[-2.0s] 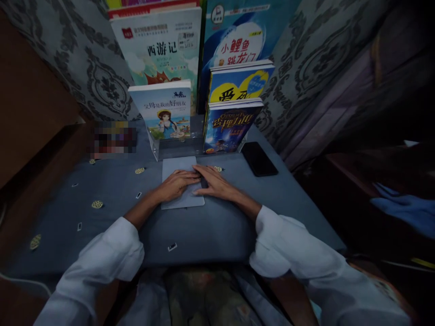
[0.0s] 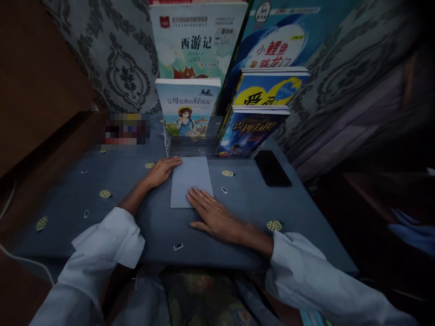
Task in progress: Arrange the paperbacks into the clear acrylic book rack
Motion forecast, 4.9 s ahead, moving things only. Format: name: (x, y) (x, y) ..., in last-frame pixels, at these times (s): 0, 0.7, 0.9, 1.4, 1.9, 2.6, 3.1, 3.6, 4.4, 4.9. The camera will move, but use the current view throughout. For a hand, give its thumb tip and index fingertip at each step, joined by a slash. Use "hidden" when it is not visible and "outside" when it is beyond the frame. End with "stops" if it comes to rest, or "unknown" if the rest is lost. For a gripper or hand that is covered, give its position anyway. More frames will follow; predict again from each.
plain gray-blue paperback: (191, 181) (191, 182) (191, 182) (192, 182) (193, 184) (193, 181) (197, 184) (197, 178) (192, 162) (191, 163)
left hand: (171, 168)/(182, 163) (174, 169)/(181, 161) (175, 168)/(181, 159) (168, 171)/(182, 165) (171, 173)/(185, 166) (182, 177)/(190, 170) (185, 177)/(191, 172) (182, 176)/(187, 170) (174, 164)/(179, 154) (174, 165)/(179, 154)
right hand: (189, 226)/(184, 196) (197, 193)/(198, 174) (197, 193)/(199, 174) (199, 194)/(199, 176) (204, 191)/(202, 177) (215, 186)/(203, 176) (210, 188)/(204, 174) (212, 185)/(204, 175) (208, 168)/(210, 178) (206, 176)/(208, 185)

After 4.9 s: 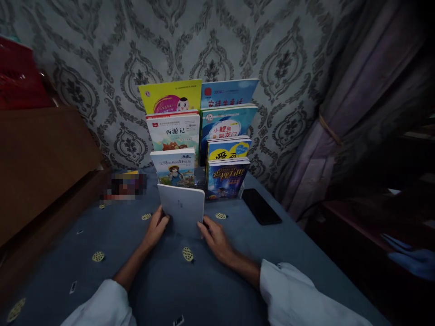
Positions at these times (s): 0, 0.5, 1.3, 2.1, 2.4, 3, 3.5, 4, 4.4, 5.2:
plain gray-blue paperback: (183, 211) (183, 210) (172, 159) (174, 157) (175, 159) (176, 163) (176, 168) stops
left hand: (168, 214)/(172, 203) (169, 214)/(173, 203) (156, 164)/(156, 164) (157, 165)/(158, 166) (158, 165)/(158, 167) (161, 169)/(160, 171) (159, 169)/(161, 166) (158, 169)/(162, 169) (152, 165)/(156, 164) (139, 192)/(137, 184)
right hand: (197, 223)/(200, 232) (198, 221)/(201, 231) (193, 163)/(188, 164) (194, 163)/(192, 166) (196, 163)/(192, 165) (194, 166)/(190, 164) (194, 168)/(189, 166) (196, 172)/(190, 170) (195, 170)/(190, 172) (188, 178)/(188, 184)

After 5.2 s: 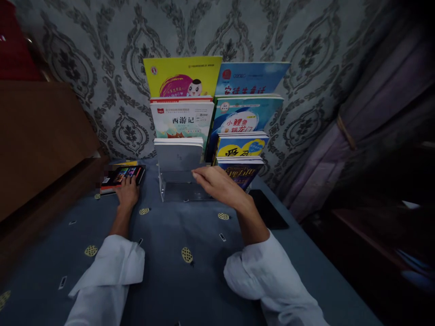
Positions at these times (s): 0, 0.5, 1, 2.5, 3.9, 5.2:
black paperback with red trim and colorful pictures: (123, 177) (123, 180) (122, 204) (183, 244) stops
left hand: (137, 185)/(136, 176) (134, 187)/(135, 180) (128, 221)/(134, 208) (164, 237)/(169, 223) (174, 222)/(179, 213) (189, 225)/(193, 213)
right hand: (193, 175)/(192, 181) (182, 198)/(176, 194) (170, 223)/(169, 226) (189, 239)/(181, 229) (189, 226)/(187, 212) (198, 220)/(193, 215)

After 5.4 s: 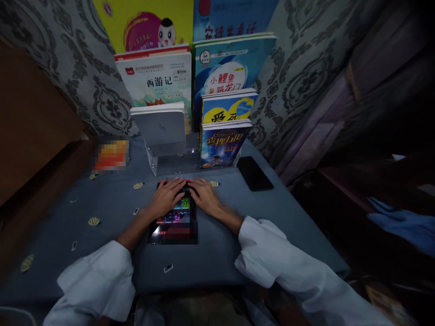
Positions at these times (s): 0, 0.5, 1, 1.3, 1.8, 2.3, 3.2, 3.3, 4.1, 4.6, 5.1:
black paperback with red trim and colorful pictures: (175, 212) (175, 208) (175, 207) (174, 207) (174, 206) (174, 207) (175, 206) (175, 206) (173, 206) (166, 206) (162, 207)
left hand: (183, 193)/(187, 182) (180, 189)/(184, 180) (180, 188)/(191, 179) (183, 187)/(191, 179) (187, 197)/(193, 186) (192, 226)/(198, 211) (161, 188)/(170, 183) (160, 187)/(168, 182) (162, 190)/(170, 185) (174, 192)/(182, 187) (173, 188)/(177, 179)
right hand: (191, 189)/(185, 185) (189, 191)/(184, 191) (189, 192)/(183, 191) (191, 201)/(183, 198) (194, 198)/(185, 194) (195, 197)/(187, 193) (181, 204)/(176, 195) (172, 204)/(167, 195) (164, 248)/(154, 230) (152, 284)/(142, 265) (193, 191)/(187, 191)

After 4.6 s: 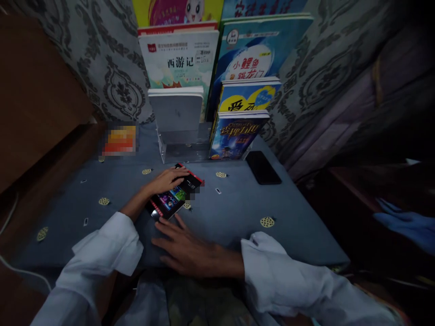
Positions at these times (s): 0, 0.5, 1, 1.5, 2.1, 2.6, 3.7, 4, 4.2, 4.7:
black paperback with red trim and colorful pictures: (174, 192) (170, 193) (175, 193) (172, 186) (171, 185) (172, 184) (170, 184) (170, 184) (169, 187) (184, 192)
left hand: (183, 180)/(190, 175) (182, 176)/(185, 168) (202, 198)/(200, 180) (197, 196)/(198, 180) (195, 191)/(195, 181) (194, 187)/(195, 182) (187, 175)/(190, 167) (187, 174)/(190, 164) (186, 174)/(187, 164) (180, 170)/(174, 172)
right hand: (161, 260)/(152, 243) (202, 180)/(196, 179) (203, 179)/(196, 179) (203, 179)/(196, 178) (203, 180)/(196, 177) (205, 177)/(197, 175) (200, 184)/(193, 184) (200, 186)/(192, 185) (200, 185)/(194, 185) (197, 180)/(192, 175)

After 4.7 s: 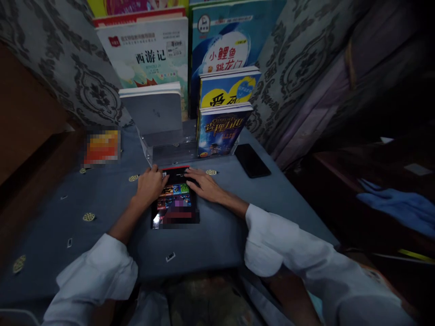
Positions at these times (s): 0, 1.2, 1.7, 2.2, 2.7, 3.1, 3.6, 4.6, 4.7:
left hand: (168, 174)/(162, 176) (192, 210)/(194, 198) (194, 214)/(195, 204) (193, 213)/(195, 205) (193, 213)/(197, 206) (176, 228)/(187, 219) (157, 230)/(168, 222) (191, 182)/(191, 169) (196, 195)/(198, 179)
right hand: (187, 182)/(182, 176) (186, 174)/(178, 167) (203, 202)/(192, 198) (206, 206)/(195, 200) (204, 211)/(194, 206) (204, 213)/(195, 210) (204, 212)/(195, 209) (206, 211)/(195, 208) (208, 205)/(198, 202)

